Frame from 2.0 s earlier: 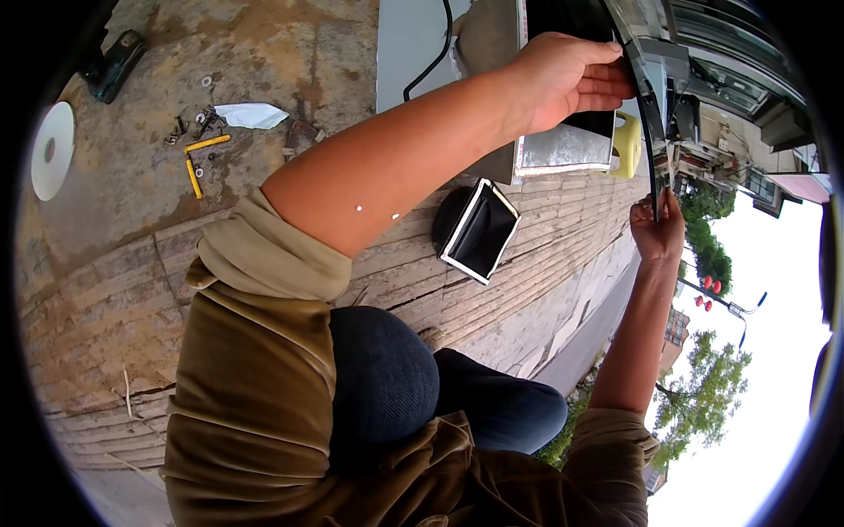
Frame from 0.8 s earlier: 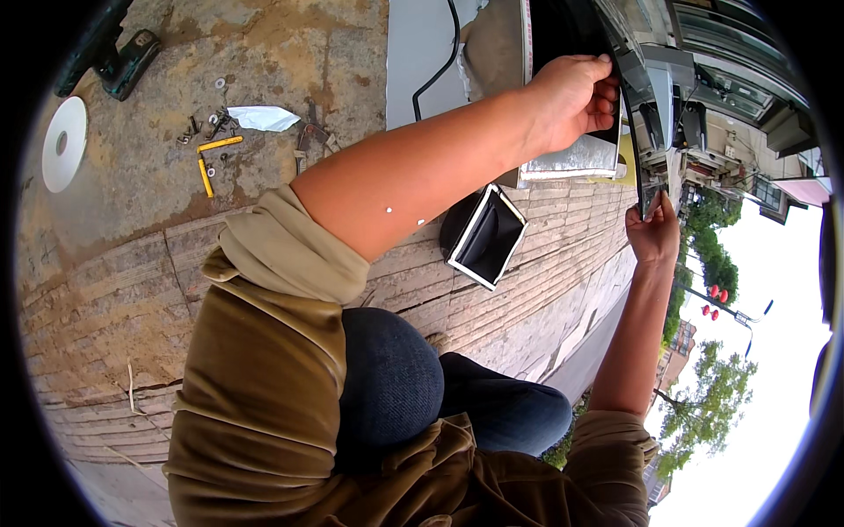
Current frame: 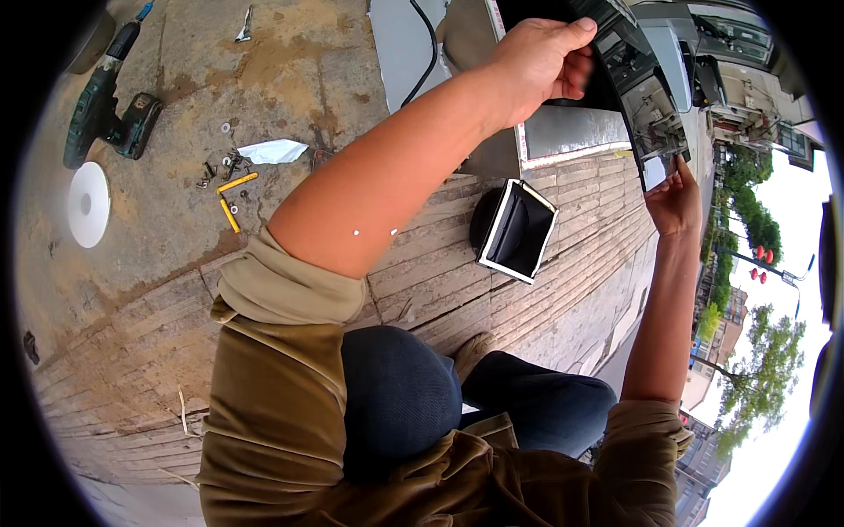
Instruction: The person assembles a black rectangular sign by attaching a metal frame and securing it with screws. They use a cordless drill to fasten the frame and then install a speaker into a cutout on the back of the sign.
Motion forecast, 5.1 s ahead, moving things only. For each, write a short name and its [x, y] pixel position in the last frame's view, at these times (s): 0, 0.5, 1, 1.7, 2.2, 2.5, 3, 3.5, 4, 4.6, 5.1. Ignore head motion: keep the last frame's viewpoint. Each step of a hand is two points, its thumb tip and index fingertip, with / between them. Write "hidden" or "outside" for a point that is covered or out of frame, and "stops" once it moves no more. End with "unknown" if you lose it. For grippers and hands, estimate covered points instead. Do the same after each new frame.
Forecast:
glossy black glass panel with printed lettering: [633, 66] [587, 71] [591, 56] [588, 55] [586, 64] [597, 61] [630, 53] [608, 66] [587, 55] [587, 64] [587, 68]
left hand: [593, 25]/[589, 58] [494, 11]/[486, 29] [556, 64]/[525, 35] [542, 71]/[523, 63] [539, 86]/[521, 66] [563, 82]/[536, 64] [617, 62]/[572, 45] [570, 72]/[539, 54] [539, 67]/[515, 52] [544, 80]/[520, 63] [541, 81]/[519, 64]
right hand: [677, 155]/[675, 164] [634, 154]/[630, 166] [640, 163]/[631, 169] [628, 171]/[618, 175] [625, 179]/[614, 180] [643, 180]/[628, 171] [687, 184]/[680, 172] [652, 181]/[638, 169] [625, 176]/[618, 162] [625, 183]/[616, 171] [621, 182]/[613, 174]

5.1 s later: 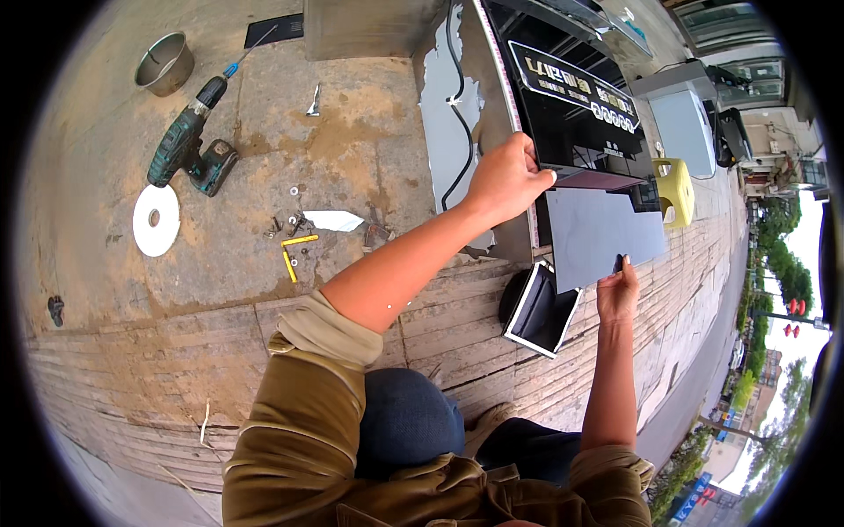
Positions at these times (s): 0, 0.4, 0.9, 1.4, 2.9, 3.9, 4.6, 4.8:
glossy black glass panel with printed lettering: [593, 155] [589, 151] [581, 153] [556, 137] [565, 148] [582, 157] [579, 145] [581, 140]
left hand: [549, 175]/[532, 160] [534, 169]/[518, 156] [480, 120]/[439, 121] [457, 111]/[417, 114] [481, 118]/[441, 127] [465, 163]/[457, 159] [509, 151]/[515, 141] [512, 142]/[517, 131]
right hand: [629, 257]/[622, 250] [609, 248]/[612, 260] [594, 232]/[587, 223] [574, 233]/[567, 224] [600, 221]/[589, 215] [592, 227]/[598, 243] [627, 242]/[622, 245] [625, 243]/[618, 242]

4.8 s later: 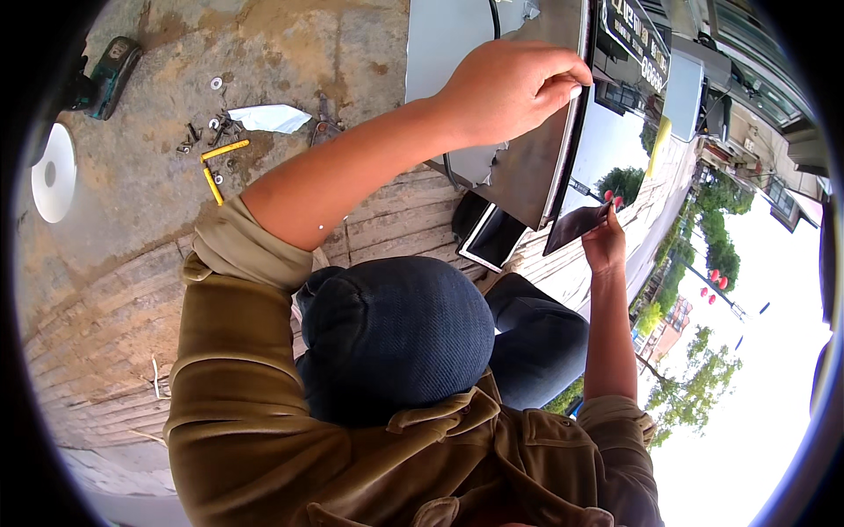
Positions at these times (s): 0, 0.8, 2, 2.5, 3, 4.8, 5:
left hand: [571, 91]/[581, 80] [584, 115]/[594, 91] [570, 162]/[589, 104] [571, 167]/[583, 112] [577, 47]/[588, 19] [618, 22]/outside [623, 41]/[631, 15]

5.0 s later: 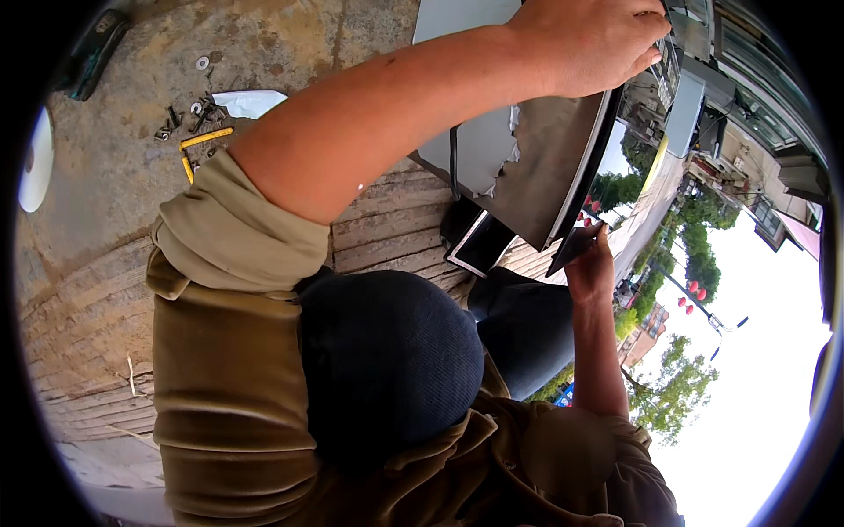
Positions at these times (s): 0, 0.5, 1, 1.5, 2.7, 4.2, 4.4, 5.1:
glossy black glass panel with printed lettering: [640, 121] [636, 126] [631, 151] [621, 171] [627, 158] [633, 127] stops
left hand: [654, 54]/[666, 28] [593, 170]/[596, 133] [558, 133]/[586, 141] [561, 133]/[584, 137] [584, 139]/[604, 132] [566, 143]/[586, 133] [595, 139]/[609, 130] [611, 140]/[624, 121]

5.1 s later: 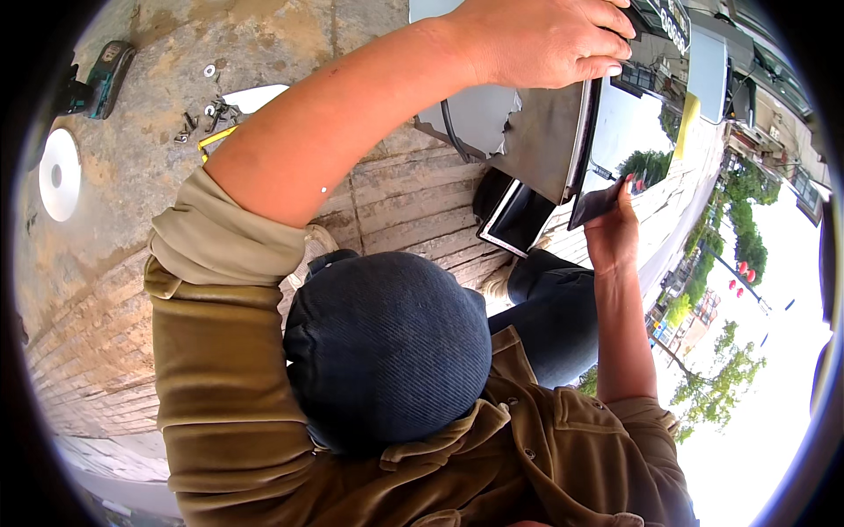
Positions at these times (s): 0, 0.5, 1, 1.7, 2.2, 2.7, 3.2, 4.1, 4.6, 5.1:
glossy black glass panel with printed lettering: [644, 74] [649, 82] [655, 79] [663, 89] [658, 89] [643, 78] [647, 59] [638, 53] [625, 49] [662, 90]
left hand: [613, 73]/[625, 54] [616, 79]/[628, 63] [576, 69]/[590, 53] [642, 93]/[616, 121] [616, 71]/[595, 75] [584, 76]/[590, 65] [576, 23]/outside unknown
right hand: [628, 186]/[617, 181] [627, 190]/[616, 183] [642, 198]/[632, 191] [649, 200]/[642, 193] [643, 196]/[636, 190] [623, 184]/[614, 183] [622, 187]/[612, 185] [648, 181]/[631, 177] [658, 184]/[661, 182] [655, 157]/[640, 125]

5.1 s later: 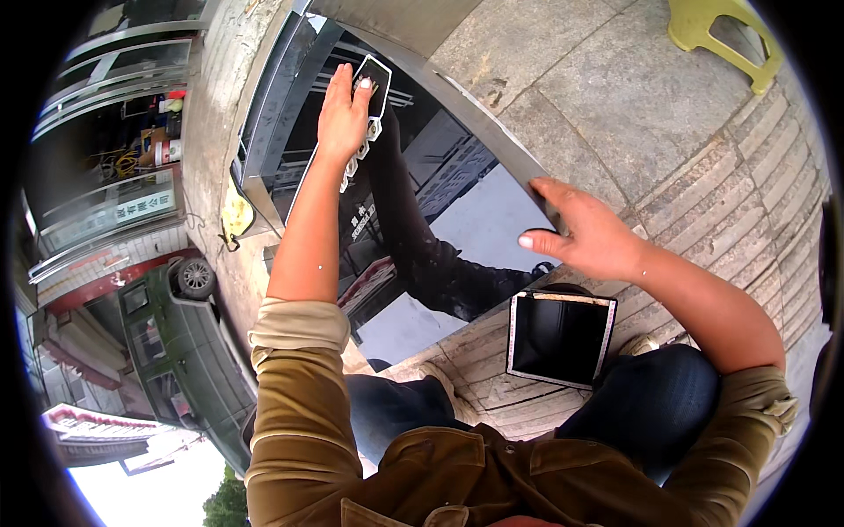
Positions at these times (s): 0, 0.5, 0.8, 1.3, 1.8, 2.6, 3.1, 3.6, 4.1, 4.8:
glossy black glass panel with printed lettering: [402, 211] [413, 201] [412, 205] [376, 214] [366, 229] [372, 218] [385, 220] [380, 192] [377, 185] [366, 215]
left hand: [366, 81]/[344, 66] [366, 74]/[348, 58] [367, 72]/[349, 56] [367, 74]/[347, 58] [356, 68]/[339, 59] [352, 56]/[332, 45] [349, 48]/[335, 39] [383, 115]/[361, 93] [392, 182]/[373, 153] [320, 287]/[302, 272]
right hand: [522, 243]/[537, 187] [555, 280]/[545, 192] [553, 278]/[545, 189] [585, 241]/[557, 175] [556, 245]/[531, 180] [558, 244]/[529, 180] [566, 247]/[536, 179] [566, 277]/[531, 169] [577, 265]/[529, 161] [522, 187]/[473, 95]

